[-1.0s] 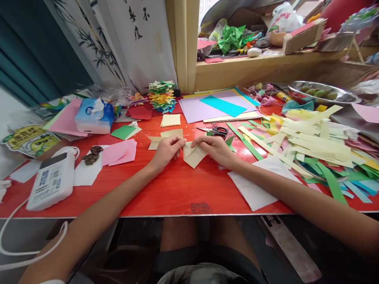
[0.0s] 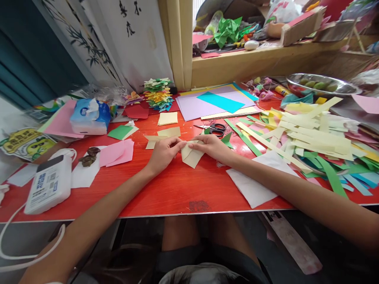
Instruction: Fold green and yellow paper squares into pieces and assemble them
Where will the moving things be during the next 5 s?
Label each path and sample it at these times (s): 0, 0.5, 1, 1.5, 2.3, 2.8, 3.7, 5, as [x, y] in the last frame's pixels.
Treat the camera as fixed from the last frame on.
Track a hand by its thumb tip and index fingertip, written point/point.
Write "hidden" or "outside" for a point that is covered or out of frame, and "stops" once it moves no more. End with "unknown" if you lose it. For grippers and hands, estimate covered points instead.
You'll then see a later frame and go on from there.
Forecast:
pale yellow origami paper: [192, 155] [195, 156] [192, 153] [192, 148] [188, 151] [186, 155] [189, 161] [192, 134]
right hand: [190, 144]/[189, 148] [192, 140]/[194, 151] [189, 147]/[191, 152] [197, 138]/[188, 134] [195, 144]/[183, 141] [193, 148]/[181, 145] [188, 149]/[199, 157] [195, 136]/[196, 141]

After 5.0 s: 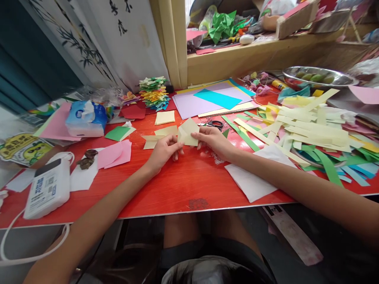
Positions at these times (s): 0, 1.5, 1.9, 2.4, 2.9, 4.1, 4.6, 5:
pale yellow origami paper: [188, 133] [189, 141] [185, 140] [187, 140] [187, 144] [190, 149] [192, 151] [189, 150]
left hand: [186, 143]/[180, 146] [186, 144]/[184, 147] [183, 141]/[179, 133] [181, 138]/[181, 134] [179, 137]/[182, 134] [183, 143]/[189, 139] stops
right hand: [192, 134]/[193, 139] [186, 150]/[194, 158] [189, 138]/[186, 143] [192, 135]/[189, 140] [192, 135]/[186, 134] [191, 136]/[190, 143] [192, 134]/[191, 144] [190, 140]/[186, 143]

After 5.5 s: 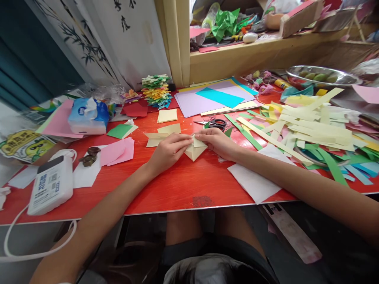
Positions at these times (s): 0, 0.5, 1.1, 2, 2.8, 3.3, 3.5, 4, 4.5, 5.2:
pale yellow origami paper: [195, 148] [197, 148] [191, 152] [196, 141] [191, 139] stops
left hand: [189, 146]/[197, 142] [190, 142]/[195, 142] [190, 142]/[188, 142] [191, 141]/[190, 139] [187, 138]/[188, 133] [184, 137]/[187, 137] [182, 137]/[184, 138] [185, 137]/[184, 136] [187, 140]/[187, 139] [187, 138]/[191, 133]
right hand: [195, 136]/[192, 139] [195, 135]/[194, 139] [191, 140]/[193, 147] [194, 132]/[196, 139] [195, 136]/[193, 135] [197, 138]/[191, 136] [197, 140]/[190, 139] [198, 134]/[192, 134] [196, 131]/[196, 139] [198, 130]/[194, 134]

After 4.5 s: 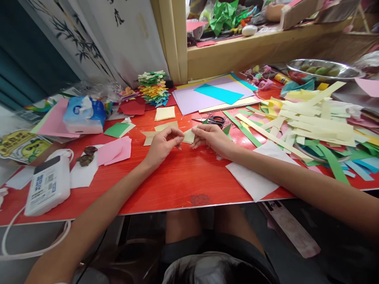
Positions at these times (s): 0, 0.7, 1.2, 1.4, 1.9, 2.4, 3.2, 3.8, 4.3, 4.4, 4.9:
left hand: [184, 138]/[183, 137] [183, 137]/[188, 131] [181, 134]/[184, 128] [183, 137]/[184, 129] [180, 134]/[182, 132] [184, 138]/[181, 140] [184, 137]/[179, 140] [185, 138]/[180, 139] [188, 140]/[177, 146] [186, 138]/[178, 146] [183, 137]/[184, 135]
right hand: [192, 129]/[193, 137] [194, 128]/[191, 132] [194, 126]/[188, 126] [189, 135]/[185, 136] [191, 137]/[193, 144] [192, 132]/[190, 141] [188, 137]/[186, 145] [188, 142]/[187, 146] [190, 137]/[190, 143] stops

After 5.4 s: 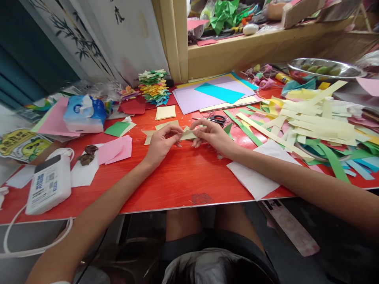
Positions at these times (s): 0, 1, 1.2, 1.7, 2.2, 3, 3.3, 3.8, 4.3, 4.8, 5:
pale yellow origami paper: [188, 134] [189, 137] [189, 140] [187, 137] [187, 137] [185, 142] [187, 138] [187, 139] [187, 140] stops
left hand: [182, 135]/[183, 133] [188, 139]/[188, 137] [188, 138]/[187, 139] [187, 139]/[186, 134] [189, 142]/[191, 127] [183, 133]/[182, 135] [184, 134]/[186, 133] [184, 135]/[184, 138] [184, 137]/[183, 139] [185, 136]/[184, 131] [184, 136]/[184, 131]
right hand: [194, 131]/[190, 130] [193, 133]/[190, 134] [193, 134]/[190, 136] [188, 136]/[190, 136] [190, 134]/[192, 139] [190, 143]/[188, 149] [191, 140]/[191, 144] [189, 138]/[185, 141] [187, 140]/[186, 145] [188, 140]/[188, 144] [187, 142]/[189, 148]

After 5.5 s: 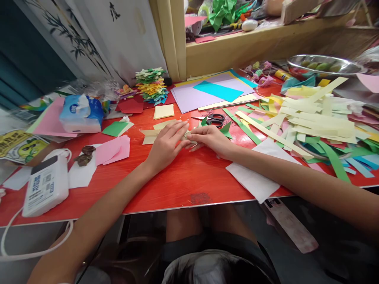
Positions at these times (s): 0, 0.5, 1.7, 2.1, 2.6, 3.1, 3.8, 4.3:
left hand: [189, 142]/[192, 126] [186, 139]/[190, 131] [181, 134]/[187, 137] [181, 131]/[186, 139] [183, 134]/[183, 141] [186, 138]/[180, 144] [188, 140]/[181, 146] [183, 135]/[182, 141]
right hand: [188, 136]/[184, 140] [188, 135]/[182, 140] [187, 133]/[191, 143] [188, 133]/[192, 143] [190, 131]/[193, 141] [187, 142]/[189, 149] [187, 141]/[191, 147] [185, 146]/[190, 156]

